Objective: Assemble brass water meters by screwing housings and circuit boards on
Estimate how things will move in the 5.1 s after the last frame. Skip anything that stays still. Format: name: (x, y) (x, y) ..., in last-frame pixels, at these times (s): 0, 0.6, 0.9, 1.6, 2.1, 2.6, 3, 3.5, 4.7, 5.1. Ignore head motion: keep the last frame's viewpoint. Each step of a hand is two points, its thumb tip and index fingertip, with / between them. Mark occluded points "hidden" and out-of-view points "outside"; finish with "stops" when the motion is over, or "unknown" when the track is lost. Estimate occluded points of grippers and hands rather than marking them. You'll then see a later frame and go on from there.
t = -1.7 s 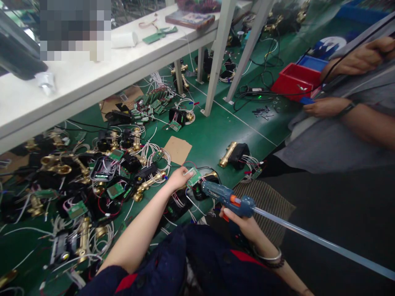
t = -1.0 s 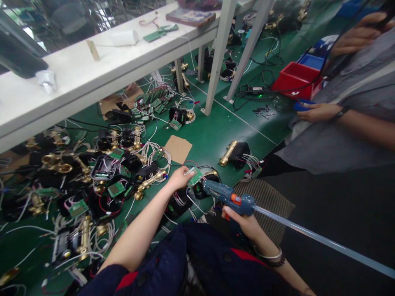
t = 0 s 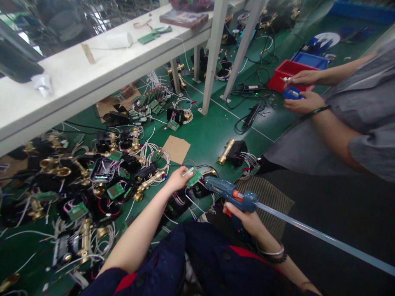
blue hot glue gun: (235, 196) (234, 197) (244, 200) (348, 221) (311, 184) (270, 168) (271, 168) (271, 169) (274, 167) (274, 167)
brass water meter with black housing: (234, 152) (234, 152) (234, 152) (234, 152) (236, 150) (237, 148) (241, 146) (243, 144) (249, 140) (251, 139)
left hand: (192, 173)/(188, 177) (192, 174)/(188, 177) (186, 168)/(181, 170) (263, 173)/(263, 167) (238, 134)/(237, 144) (236, 136)/(231, 144) (243, 134)/(234, 143) stops
right hand: (227, 204)/(225, 210) (227, 205)/(225, 211) (241, 210)/(233, 205) (342, 210)/(329, 207) (314, 180)/(299, 180) (283, 162)/(268, 169) (279, 160)/(267, 168) (279, 162)/(268, 170) (281, 159)/(269, 169) (281, 159)/(270, 171)

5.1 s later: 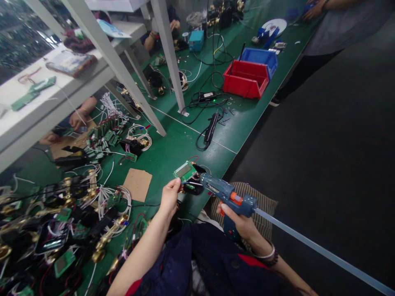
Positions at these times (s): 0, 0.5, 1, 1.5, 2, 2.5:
blue hot glue gun: (231, 197) (229, 191) (175, 182) (122, 172) (144, 180) (144, 180)
brass water meter with black housing: (193, 179) (193, 180) (193, 183) (179, 206) hidden hidden
left hand: (183, 178)/(183, 183) (176, 175)/(178, 178) (174, 178)/(177, 179) (125, 289)/(119, 281) outside outside
right hand: (223, 205)/(219, 213) (224, 204)/(220, 200) unknown

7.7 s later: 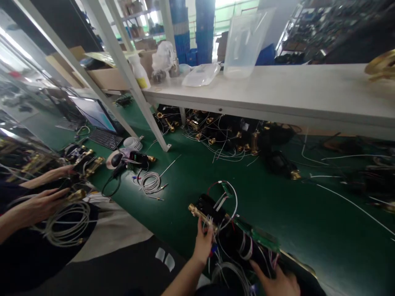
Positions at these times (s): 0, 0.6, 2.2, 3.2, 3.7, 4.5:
brass water meter with black housing: (244, 245) (231, 228) hidden hidden hidden hidden
brass water meter with black housing: (208, 211) (201, 193) hidden hidden hidden hidden
left hand: (213, 227)/(204, 218) (204, 202)/(205, 187) outside unknown
right hand: (255, 273)/(262, 261) (231, 240)/(246, 242) unknown

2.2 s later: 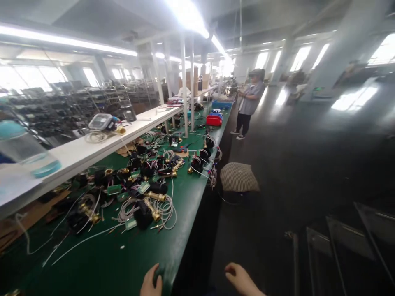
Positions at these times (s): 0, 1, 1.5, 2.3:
brass water meter with black housing: (209, 143) (209, 143) (215, 147) (217, 149)
brass water meter with black housing: (197, 164) (200, 155) (202, 150) (201, 156)
left hand: (163, 268)/(165, 258) (200, 174)/(194, 173) (206, 164)/(200, 166) (201, 168)/(199, 171)
right hand: (227, 273)/(222, 272) (210, 151)/(213, 144) (209, 153)/(210, 150) (211, 153)/(209, 153)

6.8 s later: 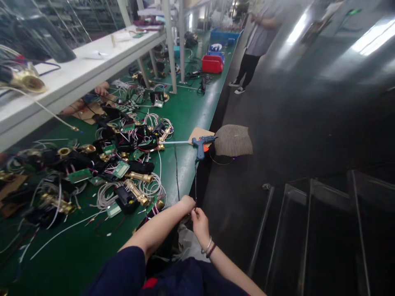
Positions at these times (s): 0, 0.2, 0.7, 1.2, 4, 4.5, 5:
blue hot glue gun: (202, 144) (202, 144) (202, 144) (195, 136) hidden hidden hidden
brass water meter with black housing: hidden hidden (168, 232) (168, 232) (168, 232) (168, 232) outside
coiled grey cable: hidden (198, 200) (179, 213) (189, 225) hidden hidden hidden
left hand: (199, 209)/(198, 204) (191, 200)/(189, 196) (166, 219)/(173, 223) (182, 230)/(187, 229) outside outside unknown
right hand: (191, 209)/(191, 212) (198, 203)/(195, 206) (204, 162)/(207, 161) (195, 150)/(199, 144) outside outside outside

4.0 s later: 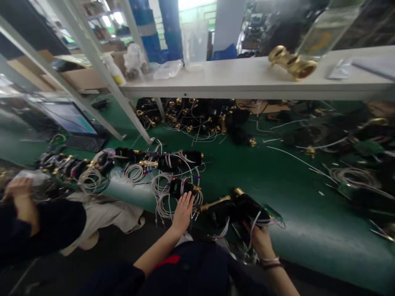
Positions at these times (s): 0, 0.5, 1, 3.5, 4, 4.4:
brass water meter with black housing: (252, 210) (263, 210) (263, 210) hidden hidden hidden
brass water meter with black housing: (184, 191) (182, 191) (168, 190) hidden hidden hidden
left hand: (187, 208)/(194, 198) (181, 192)/(182, 193) (166, 188)/(168, 188) unknown
right hand: (248, 219)/(252, 215) (259, 232)/(262, 229) (226, 211)/(226, 209) unknown

